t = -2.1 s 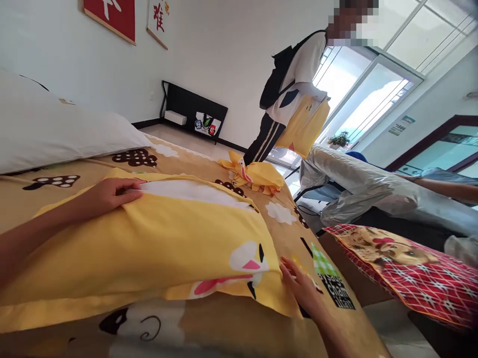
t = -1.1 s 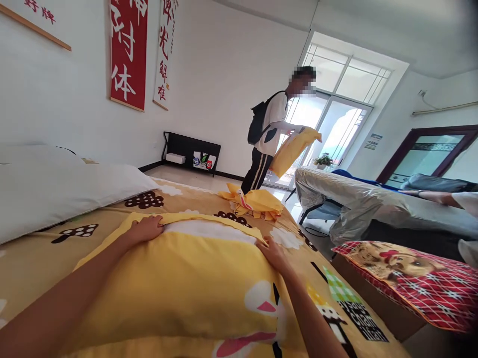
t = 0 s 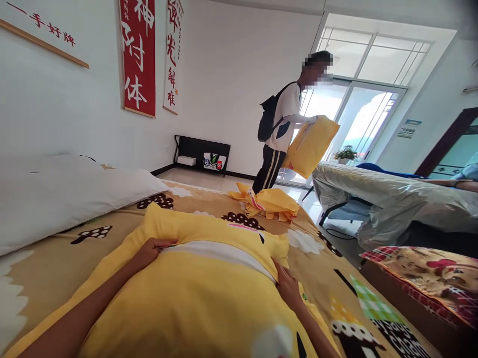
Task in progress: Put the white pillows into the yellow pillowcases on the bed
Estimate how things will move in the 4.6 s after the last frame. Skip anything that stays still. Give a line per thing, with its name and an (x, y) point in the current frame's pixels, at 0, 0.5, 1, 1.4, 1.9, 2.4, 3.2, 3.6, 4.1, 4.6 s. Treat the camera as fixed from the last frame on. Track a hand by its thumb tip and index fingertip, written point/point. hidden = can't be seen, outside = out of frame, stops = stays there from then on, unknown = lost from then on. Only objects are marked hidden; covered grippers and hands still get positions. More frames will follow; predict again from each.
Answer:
pillow in yellow rabbit-print pillowcase: (205, 293) (207, 288) (207, 286) (206, 292) (204, 291) (209, 283) (203, 284) (207, 285) (202, 291) (201, 287)
left hand: (165, 248)/(177, 245) (210, 252)/(215, 244) (204, 251)/(188, 263) (206, 252)/(193, 264) (183, 243)/(171, 258) (237, 250)/(236, 246) (242, 258)/(238, 259) (204, 262)/(198, 266) (203, 256)/(199, 259) (221, 257)/(215, 261)
right hand: (281, 283)/(270, 258) (262, 255)/(252, 248) (247, 262)/(257, 277) (246, 263)/(254, 275) (259, 264)/(264, 279) (257, 238)/(256, 234) (247, 246)/(243, 251) (248, 255)/(250, 263) (253, 252)/(253, 259) (248, 237)/(249, 245)

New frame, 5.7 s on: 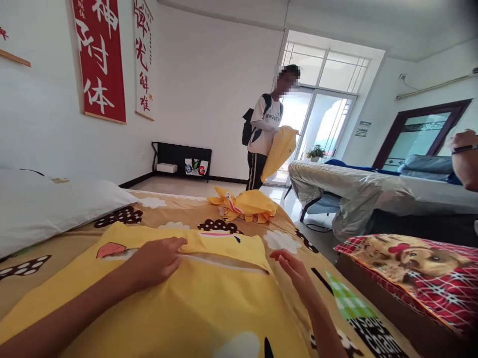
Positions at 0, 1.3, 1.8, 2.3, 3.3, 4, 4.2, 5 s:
pillow in yellow rabbit-print pillowcase: (166, 296) (184, 294) (182, 295) (179, 294) (186, 292) (191, 292) stops
left hand: (180, 261)/(186, 255) (263, 270)/(261, 275) (261, 270)/(257, 276) (266, 270)/(262, 277) (266, 271)/(257, 271) (271, 271)/(264, 271) (267, 275)/(260, 279) (267, 270)/(259, 269)
right hand: (274, 255)/(269, 260) (273, 269)/(271, 273) (274, 269)/(272, 272) (275, 269)/(271, 273) (266, 273)/(264, 279) (267, 274)/(268, 283) (270, 273)/(269, 282) (272, 273)/(269, 278)

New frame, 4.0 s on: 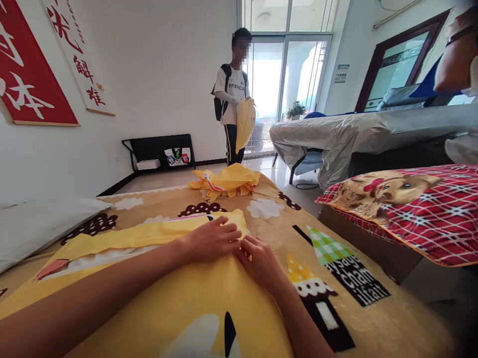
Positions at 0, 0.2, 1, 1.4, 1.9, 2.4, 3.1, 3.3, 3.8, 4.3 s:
left hand: (236, 245)/(232, 246) (233, 250)/(229, 255) (234, 244)/(228, 245) (231, 245)/(225, 248) (234, 244)/(233, 251) (234, 242)/(232, 245) (233, 240)/(230, 244) (233, 239)/(230, 244) (232, 236)/(229, 242) (235, 233)/(234, 240)

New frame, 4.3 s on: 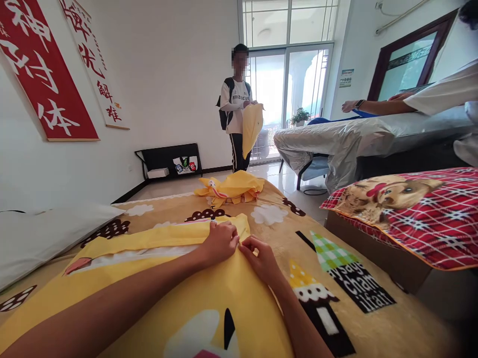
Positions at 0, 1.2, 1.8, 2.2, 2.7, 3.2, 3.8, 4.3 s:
pillow in yellow rabbit-print pillowcase: (155, 292) (136, 308) (138, 299) (134, 303) (140, 302) (134, 307) (127, 302) (127, 304)
left hand: (236, 237)/(235, 243) (159, 245)/(159, 255) (159, 251)/(160, 259) (141, 254)/(142, 264) (132, 249)/(130, 259) (98, 256)/(96, 268) (60, 265)/(59, 277) (48, 276)/(55, 282)
right hand: (241, 245)/(242, 252) (175, 246)/(170, 248) (170, 255)/(169, 258) (167, 249)/(169, 258) (169, 244)/(170, 251) (169, 246)/(171, 253) (168, 248)/(171, 252) (171, 248)/(176, 251)

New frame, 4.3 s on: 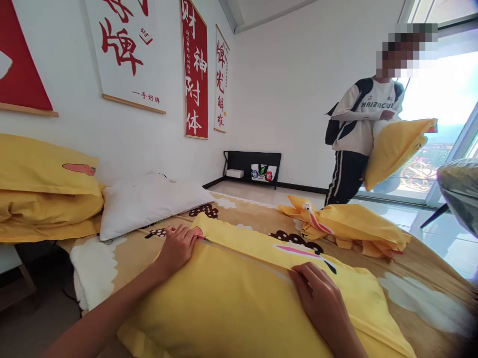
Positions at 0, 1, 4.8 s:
pillow in yellow rabbit-print pillowcase: (243, 300) (234, 294) (258, 281)
left hand: (194, 234)/(193, 239) (199, 240)/(203, 242) (186, 218)/(184, 225)
right hand: (292, 272)/(292, 277) (336, 301)/(334, 297) outside/(475, 332)

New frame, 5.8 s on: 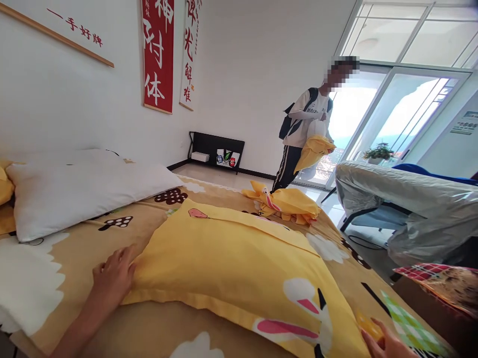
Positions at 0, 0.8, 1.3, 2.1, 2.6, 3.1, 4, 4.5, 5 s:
pillow in yellow rabbit-print pillowcase: (232, 264) (233, 272) (229, 270) (231, 268) (236, 270) (235, 272) (229, 275) (236, 264) (224, 272)
left hand: (137, 257)/(139, 248) (216, 227)/(217, 219) (200, 235)/(205, 224) (230, 220)/(230, 208) (203, 236)/(207, 224) (148, 271)/(153, 244) (186, 231)/(183, 222) (136, 259)/(128, 271) (190, 237)/(192, 221)

